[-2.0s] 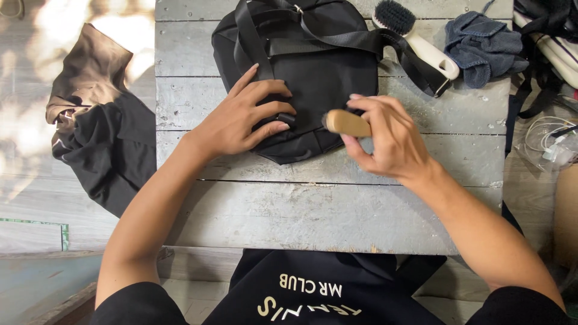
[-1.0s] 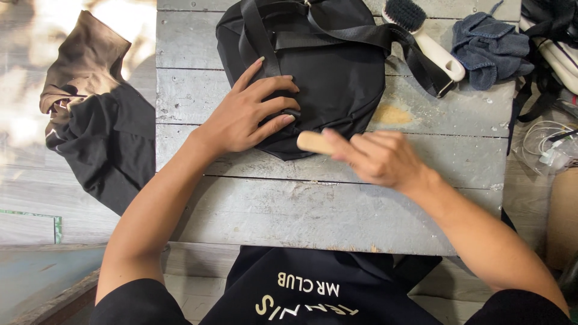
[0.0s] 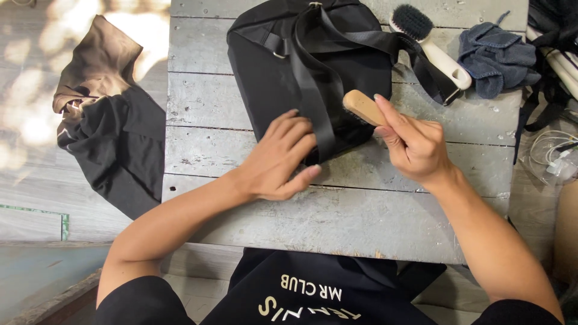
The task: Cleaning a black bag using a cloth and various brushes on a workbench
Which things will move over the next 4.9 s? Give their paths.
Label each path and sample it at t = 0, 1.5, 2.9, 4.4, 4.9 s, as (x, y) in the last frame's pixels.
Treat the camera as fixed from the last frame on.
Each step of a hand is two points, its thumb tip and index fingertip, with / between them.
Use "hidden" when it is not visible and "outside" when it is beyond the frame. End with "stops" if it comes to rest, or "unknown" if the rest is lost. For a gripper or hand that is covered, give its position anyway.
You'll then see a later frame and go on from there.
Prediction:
black quilted backpack: (309, 77) (307, 73) (318, 73) (289, 88) (280, 85)
wooden brush: (373, 114) (286, 141) (359, 101) (337, 131) (355, 104)
left hand: (321, 171)/(317, 145) (337, 192)/(336, 189) (308, 67)/(297, 5) (281, 78)/(273, 54) (268, 73)/(261, 50)
right hand: (383, 127)/(377, 102) (291, 152)/(281, 127) (366, 116)/(367, 89) (350, 137)/(341, 123) (359, 116)/(361, 93)

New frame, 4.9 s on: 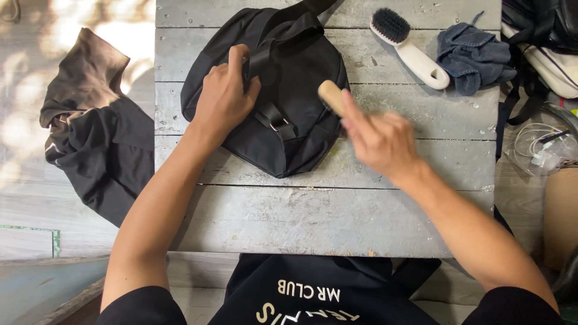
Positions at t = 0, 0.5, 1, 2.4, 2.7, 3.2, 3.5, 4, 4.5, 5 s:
wooden brush: (341, 106) (305, 165) (343, 106) (329, 113) (394, 61) (393, 71) (378, 76) stops
blue-grey cloth: (473, 58) (473, 58) (473, 58) (473, 58) (473, 58) (473, 58) (474, 52) (405, 86) (337, 135) (337, 149)
left hand: (254, 79)/(246, 56) (247, 75)/(239, 51) (249, 78)/(239, 53) (260, 86)/(253, 60) (275, 70)/(268, 57) (309, 148)/(304, 133) (304, 142)/(294, 132) (301, 135)/(288, 133) (300, 136)/(294, 133) (300, 137)/(294, 133)
right hand: (346, 117)/(345, 95) (322, 159)/(303, 158) (349, 113)/(343, 91) (340, 120)/(326, 106) (391, 78)/(393, 51) (375, 93)/(375, 68) (453, 48)/(496, 20) (408, 92)/(413, 74) (331, 139)/(327, 130) (322, 152)/(318, 146)

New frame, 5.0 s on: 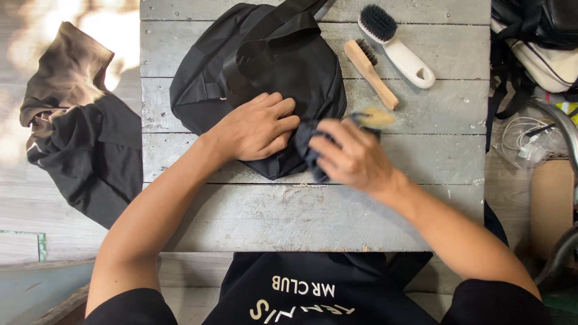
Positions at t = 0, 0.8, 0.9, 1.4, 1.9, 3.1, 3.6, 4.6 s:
black quilted backpack: (258, 88) (255, 94) (254, 94) (253, 96) (250, 97) (249, 97) (252, 95) (254, 64)
blue-grey cloth: (330, 146) (349, 106) (340, 119) (331, 105) (335, 113) (327, 84) (329, 123) (462, 58)
left hand: (292, 134)/(285, 131) (287, 143)/(274, 147) (288, 143)/(275, 147) (284, 146)/(273, 150) (282, 146)/(272, 148) (282, 146)/(273, 148) (283, 144)/(274, 147) (271, 118)/(267, 112)
right hand: (314, 149)/(311, 143) (346, 105)/(345, 92) (330, 123)/(321, 113) (329, 98)/(315, 94) (328, 113)/(315, 106) (328, 81)/(313, 70) (328, 121)/(312, 110) (477, 41)/(504, 2)

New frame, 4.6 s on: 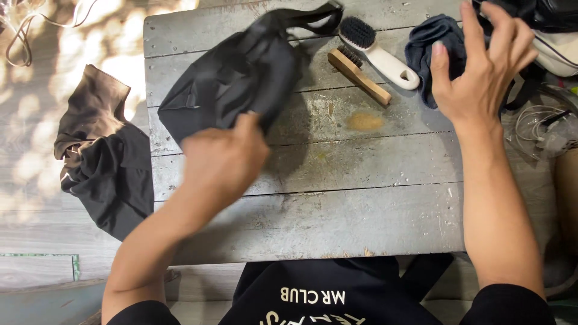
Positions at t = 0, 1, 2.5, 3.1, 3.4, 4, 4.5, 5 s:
black quilted backpack: (235, 86) (266, 130) (291, 137) stops
white-handled brush: (377, 55) (377, 55) (336, 153) (327, 176) (335, 190) (321, 192) (352, 112) (312, 166)
left hand: (252, 133)/(247, 128) (175, 148)/(174, 150) (274, 112)/(263, 77) stops
right hand: (437, 42)/(461, 3) (392, 64)/(392, 53) (331, 151)/(318, 131) (325, 184)/(308, 167) (337, 203)/(316, 180) (322, 205)/(302, 183) (344, 123)/(334, 98) (307, 180)/(291, 155)

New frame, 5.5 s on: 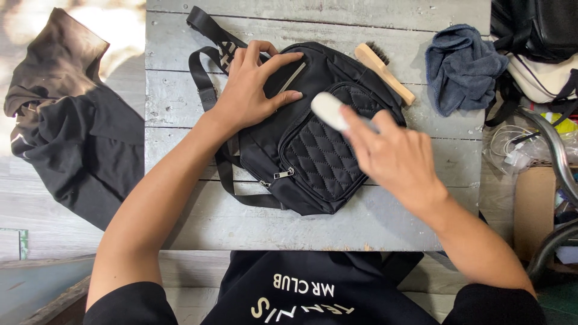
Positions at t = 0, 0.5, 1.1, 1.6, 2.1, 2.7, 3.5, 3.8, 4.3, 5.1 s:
black quilted backpack: (318, 127) (318, 128) (320, 128) (319, 127) (321, 128) (319, 127) (305, 112) stops
white-handled brush: (353, 122) (349, 125) (335, 143) (378, 111) (337, 160) (391, 122) (362, 125) (369, 66) (323, 115) (334, 108)
left hand: (301, 94)/(299, 54) (301, 94)/(299, 54) (302, 95)/(300, 56) (302, 94)/(299, 55) (303, 93)/(300, 55) (301, 92)/(299, 54) (280, 74)/(279, 39) stops
right hand: (346, 134)/(342, 106) (340, 139)/(338, 109) (333, 154)/(321, 130) (370, 122)/(367, 93) (337, 178)/(321, 150) (384, 136)/(381, 104) (356, 139)/(350, 110) (362, 73)/(361, 47) (320, 123)/(305, 101) (330, 121)/(317, 94)

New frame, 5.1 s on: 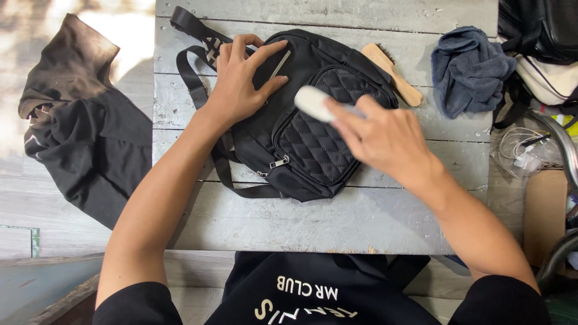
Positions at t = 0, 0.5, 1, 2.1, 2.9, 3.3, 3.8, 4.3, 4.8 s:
black quilted backpack: (310, 115) (313, 114) (313, 114) (328, 121) (330, 120) (324, 120) (320, 120) stops
white-handled brush: (340, 111) (352, 148) (361, 166) (454, 60) (430, 72) (427, 81) stops
blue-grey cloth: (471, 70) (471, 70) (471, 70) (471, 70) (471, 70) (473, 58) (410, 83) (351, 101) (336, 113)
left hand: (285, 78)/(284, 43) (288, 77)/(288, 43) (282, 71)/(286, 44) (371, 185)/(398, 144) (312, 81)/(317, 64) (302, 85)/(311, 53) (301, 85)/(310, 54) (299, 86)/(307, 54) (302, 89)/(310, 57)
right hand: (335, 124)/(323, 97) (350, 162)/(334, 134) (368, 180)/(349, 157) (444, 77)/(470, 46) (433, 83)/(436, 61) (453, 68)/(492, 33) (419, 85)/(405, 72) (323, 109)/(329, 113) (320, 119)/(312, 118)

